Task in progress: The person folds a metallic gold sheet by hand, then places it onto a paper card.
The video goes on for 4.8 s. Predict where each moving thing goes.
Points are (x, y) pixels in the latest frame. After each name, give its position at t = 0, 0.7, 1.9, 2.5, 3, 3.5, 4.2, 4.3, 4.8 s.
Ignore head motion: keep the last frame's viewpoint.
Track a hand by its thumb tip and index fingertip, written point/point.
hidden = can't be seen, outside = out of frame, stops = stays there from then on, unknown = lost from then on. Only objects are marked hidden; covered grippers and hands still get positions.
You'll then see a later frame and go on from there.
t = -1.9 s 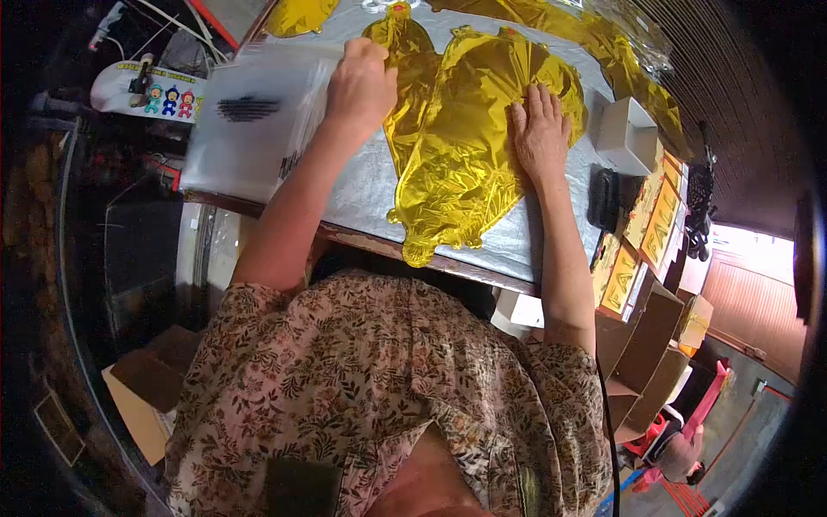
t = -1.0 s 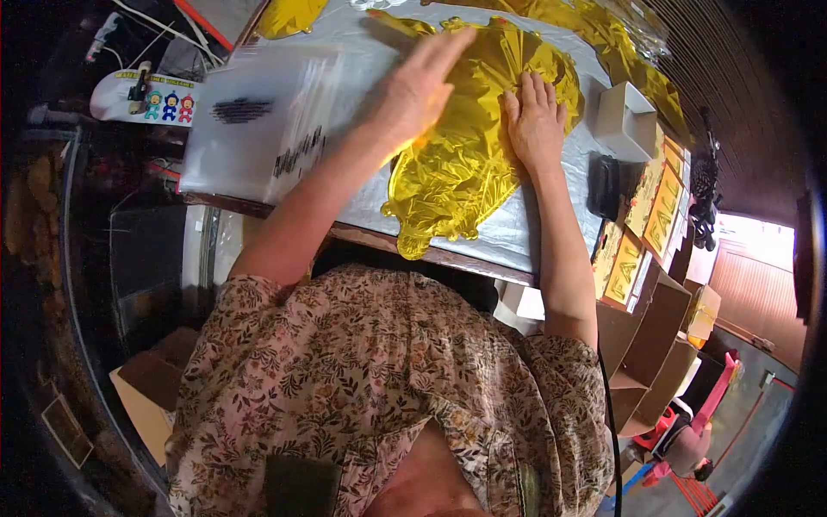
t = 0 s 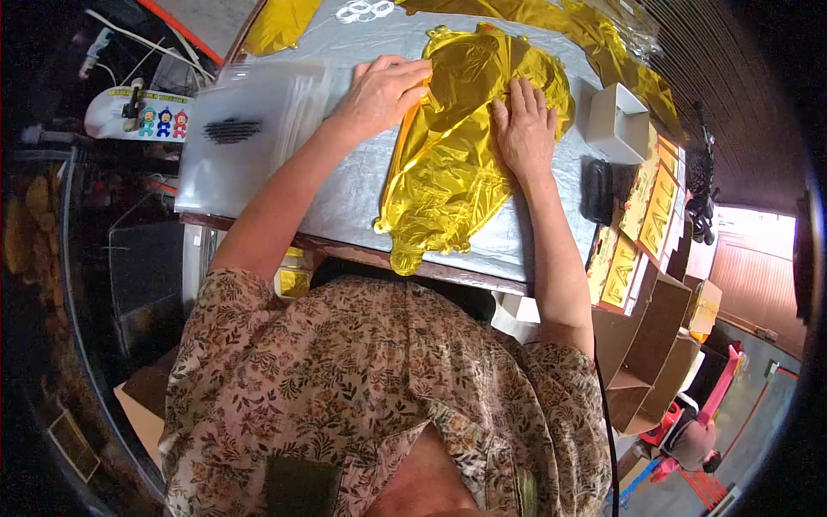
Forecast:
left hand: (421, 92)/(428, 70) (421, 95)/(427, 71) (420, 95)/(422, 73) (421, 96)/(421, 71) (423, 95)/(426, 70) (419, 80)/(424, 44) (429, 61)/(437, 28) (429, 58)/(436, 27) (475, 89)/(485, 75)
right hand: (497, 104)/(517, 81) (416, 156)/(400, 124) (431, 201)/(428, 160) (418, 213)/(408, 172) (401, 192)/(398, 147) (401, 203)/(395, 164) stops

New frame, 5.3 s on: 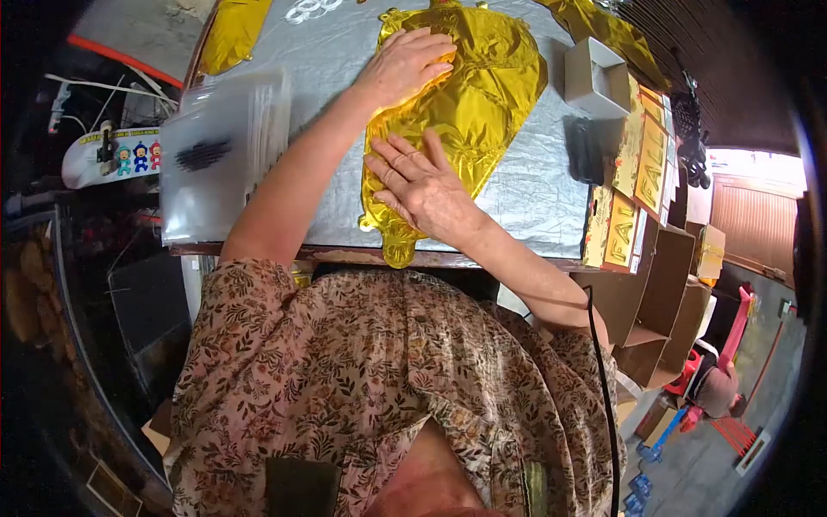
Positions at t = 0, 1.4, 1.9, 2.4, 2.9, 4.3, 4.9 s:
right hand: (381, 195)/(372, 158) (517, 30)/(535, 32) outside (493, 79)/(472, 45) (487, 80)/(466, 47) (472, 74)/(461, 50) (493, 60)/(466, 32)

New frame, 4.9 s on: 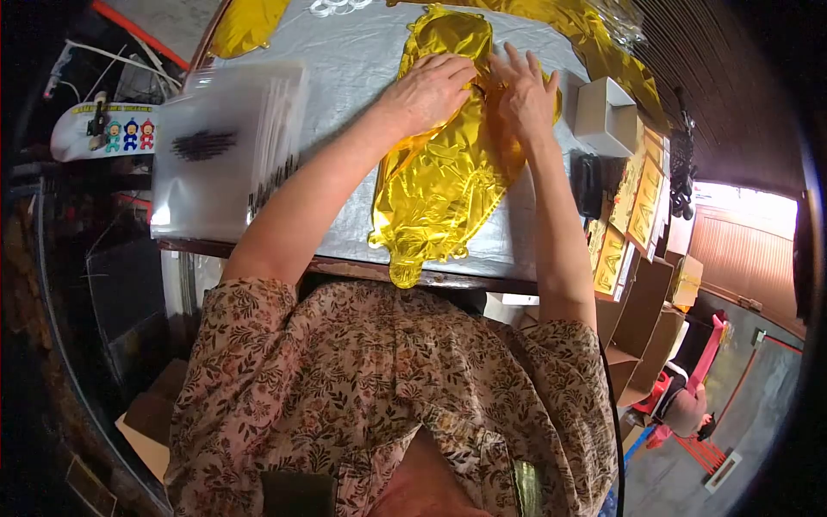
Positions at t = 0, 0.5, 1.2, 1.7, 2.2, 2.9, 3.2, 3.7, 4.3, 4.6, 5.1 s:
right hand: (514, 86)/(492, 54) (487, 54)/(485, 34) (485, 99)/(505, 46) (528, 119)/(539, 120) (532, 119)/(550, 124) (539, 116)/(548, 124) (540, 115)/(546, 124) (538, 118)/(551, 124) (405, 62)/(432, 46) (420, 37)/(449, 28) (531, 115)/(553, 124)

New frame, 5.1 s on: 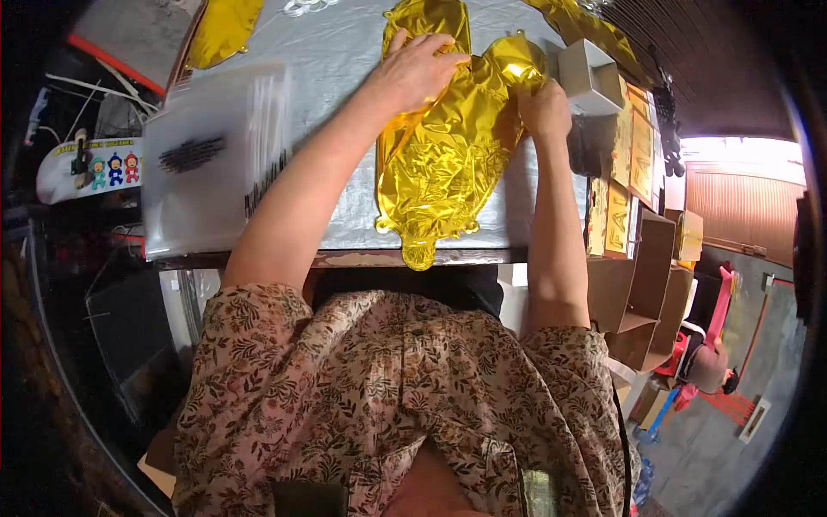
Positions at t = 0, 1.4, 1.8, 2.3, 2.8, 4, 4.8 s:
gold foil balloon sheet: (445, 121) (429, 116) (428, 115) (426, 118) (420, 116) (422, 119) (427, 122)
left hand: (450, 69)/(465, 57) (427, 71)/(451, 49) (434, 72)/(454, 50) (433, 45)/(432, 35) (466, 18)/(463, 12) (468, 55)/(468, 30) (468, 56)/(467, 32)
right hand: (516, 85)/(539, 91) (448, 92)/(468, 61) (446, 93)/(465, 63) (439, 91)/(464, 62) (438, 92)/(465, 62) (438, 93)/(454, 60) (399, 233)/(397, 168)

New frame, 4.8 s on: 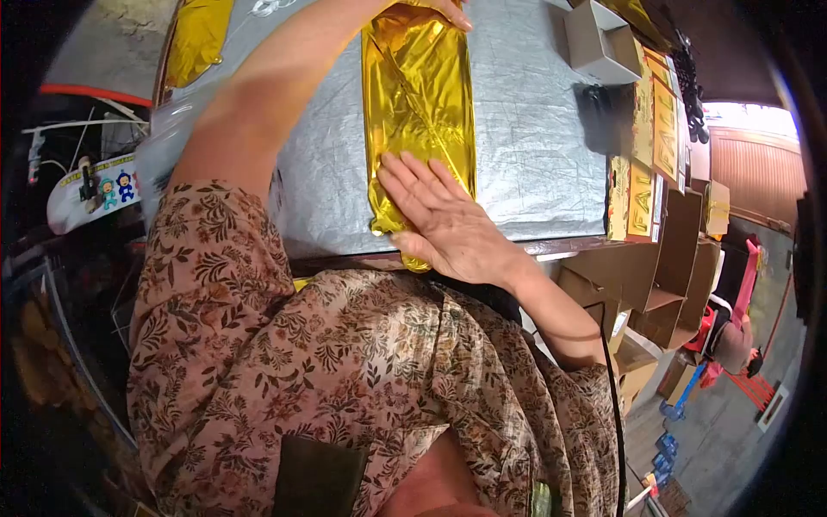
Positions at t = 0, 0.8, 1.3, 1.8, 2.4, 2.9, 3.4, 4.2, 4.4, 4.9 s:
right hand: (393, 239)/(387, 166) (359, 177)/(340, 111) (424, 72)/(416, 32) unknown

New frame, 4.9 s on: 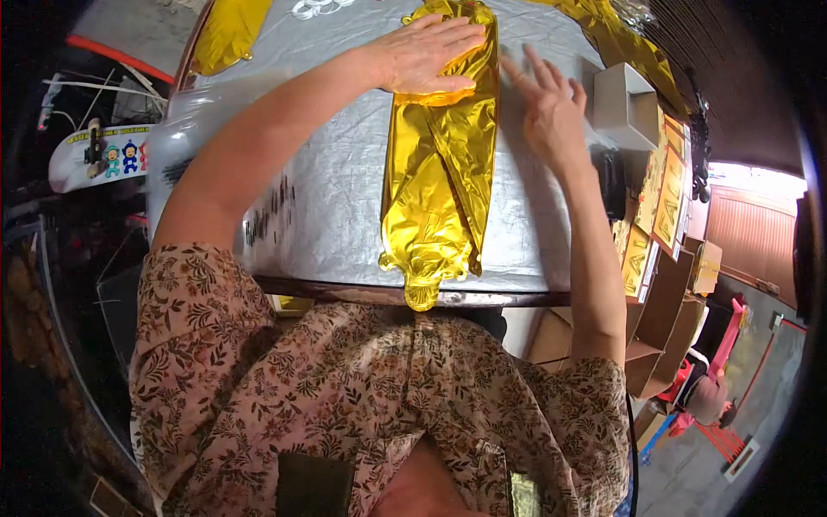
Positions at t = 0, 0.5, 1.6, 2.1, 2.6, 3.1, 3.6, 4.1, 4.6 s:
gold foil balloon sheet: (441, 137) (440, 143) (439, 155) (438, 150) (437, 150) (442, 143) (446, 150) (447, 111) (464, 68)
left hand: (468, 83)/(483, 34) (496, 66)/(496, 39) (501, 76)/(502, 47) (503, 79)/(505, 48) (501, 74)/(504, 45) (365, 157)/(392, 144) (403, 154)/(464, 144) (423, 145)/(444, 119) (434, 97)/(413, 103)
right hand: (537, 95)/(504, 56) (526, 115)/(497, 76) (416, 187)/(405, 125) (469, 262)/(435, 234) (513, 146)/(490, 129) (507, 144)/(490, 133) (513, 142)/(490, 131) (511, 140)/(498, 121) (492, 134)/(493, 125)

